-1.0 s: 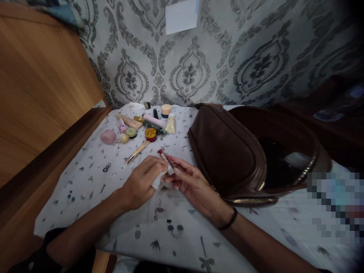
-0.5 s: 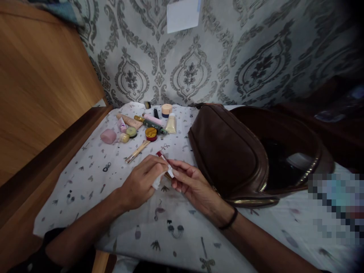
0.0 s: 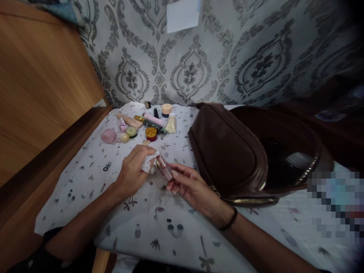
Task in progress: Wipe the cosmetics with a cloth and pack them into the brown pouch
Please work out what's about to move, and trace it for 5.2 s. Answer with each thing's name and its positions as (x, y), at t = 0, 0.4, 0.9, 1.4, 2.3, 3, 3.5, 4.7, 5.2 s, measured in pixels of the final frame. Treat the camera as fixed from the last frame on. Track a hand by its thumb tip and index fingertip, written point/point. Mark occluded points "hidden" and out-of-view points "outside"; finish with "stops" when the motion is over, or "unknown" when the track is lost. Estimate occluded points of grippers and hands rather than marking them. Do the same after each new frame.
white cloth: (150, 162) (156, 171) (161, 187) (152, 167) (161, 185) (149, 165) (161, 185) stops
red lip gloss tube: (164, 168) (167, 162) (170, 159) (166, 165) (173, 159) (166, 169) (171, 160) stops
left hand: (153, 157)/(157, 155) (159, 166)/(165, 166) (162, 177)/(176, 181) (155, 162)/(161, 160) (163, 178)/(175, 180) (155, 160)/(157, 157) (163, 177)/(174, 177) stops
right hand: (171, 172)/(164, 167) (172, 169)/(167, 164) (172, 169)/(168, 166) (168, 172)/(160, 168) (173, 167)/(167, 153) (170, 175)/(162, 165) (172, 170)/(166, 166) (175, 166)/(168, 161) (172, 167)/(165, 166)

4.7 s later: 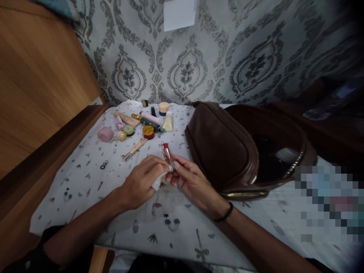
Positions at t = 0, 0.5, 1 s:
white cloth: (159, 180) (158, 181) (154, 173)
left hand: (161, 174)/(172, 175) (159, 172)/(171, 172) (159, 167)/(166, 166)
right hand: (172, 162)/(165, 158) (169, 163)/(162, 162) (168, 165)/(164, 171)

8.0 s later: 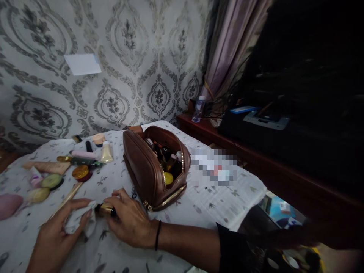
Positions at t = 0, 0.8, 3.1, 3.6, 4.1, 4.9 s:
white cloth: (80, 219) (76, 219) (110, 196) (147, 192) (127, 207) (101, 222)
gold and black cosmetic tube: (106, 210) (102, 210) (98, 238) hidden hidden (115, 204)
left hand: (88, 208)/(89, 201) (78, 212)/(85, 205) (116, 183)/(125, 172) (141, 182)/(161, 167) (127, 197)/(146, 178) (102, 201)/(103, 193)
right hand: (109, 219)/(103, 203) (105, 218)/(102, 218) (99, 252)/(104, 244) (96, 237)/(92, 237) (108, 229)/(100, 209) (109, 217)/(113, 210)

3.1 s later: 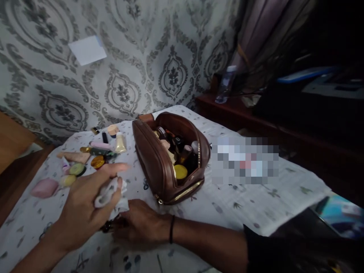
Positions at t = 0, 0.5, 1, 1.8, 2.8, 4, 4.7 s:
white cloth: (111, 195) (153, 191) (131, 207) (113, 212) (114, 206) (77, 167) (63, 170)
gold and black cosmetic tube: (113, 225) hidden hidden (126, 196) (121, 192) (123, 200) (121, 201)
left hand: (119, 181)/(128, 169) (146, 179)/(169, 163) (132, 194)/(151, 176) (112, 194)/(115, 185) (118, 211)/(117, 188) (79, 168)/(80, 165) (74, 168)/(79, 164)
right hand: (114, 237)/(118, 231) (112, 222)/(109, 222) (119, 220)/(112, 200) (121, 208)/(123, 202) (111, 199)/(118, 198) (128, 202)/(120, 208) (119, 200)/(116, 197)

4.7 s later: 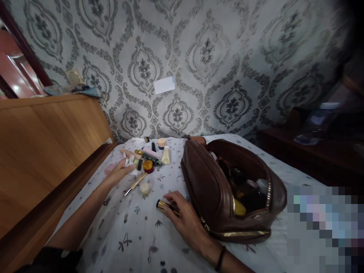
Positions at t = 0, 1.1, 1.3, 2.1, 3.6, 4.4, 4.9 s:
white cloth: (129, 162) (148, 188) (146, 193) (155, 204) (152, 205) (160, 215) (149, 201)
gold and black cosmetic tube: (167, 207) (171, 214) (172, 213) (175, 207) hidden (176, 206) hidden
green jar with dark lid: hidden (157, 215) (160, 218) (171, 208) (171, 198) (169, 203) (162, 218)
left hand: (138, 163)/(138, 162) (153, 188)/(150, 187) (153, 191)/(150, 189) (159, 210)/(166, 191) (159, 207)/(158, 204) (158, 213)/(163, 212) (155, 194)/(157, 196)
right hand: (165, 205)/(162, 201) (155, 224)/(155, 206) (155, 228)/(154, 211) (162, 213)/(162, 201) (163, 204)/(168, 191) (167, 208)/(162, 195) (161, 221)/(153, 204)

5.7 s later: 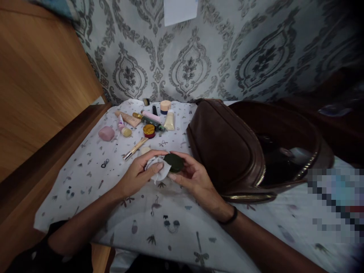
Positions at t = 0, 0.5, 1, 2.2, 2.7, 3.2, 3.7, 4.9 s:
white cloth: (159, 168) (153, 164) (157, 164) (152, 164) (152, 156) (151, 156) (149, 163) hidden
green jar with dark lid: (173, 164) (163, 181) (168, 168) (165, 171) (164, 171) (164, 172) (163, 173) (161, 176)
left hand: (164, 162)/(169, 154) (164, 160)/(161, 165) (174, 187)/(168, 159) (163, 169)/(159, 167) (155, 162)/(151, 150) (155, 160)/(157, 146) (155, 162)/(154, 169) (152, 164)/(158, 160)
right hand: (168, 174)/(169, 154) (166, 190)/(160, 154) (168, 174)/(165, 154) (166, 176)/(165, 164) (165, 176)/(166, 165) (166, 176)/(165, 165) (164, 177)/(164, 167) (162, 182)/(162, 170)

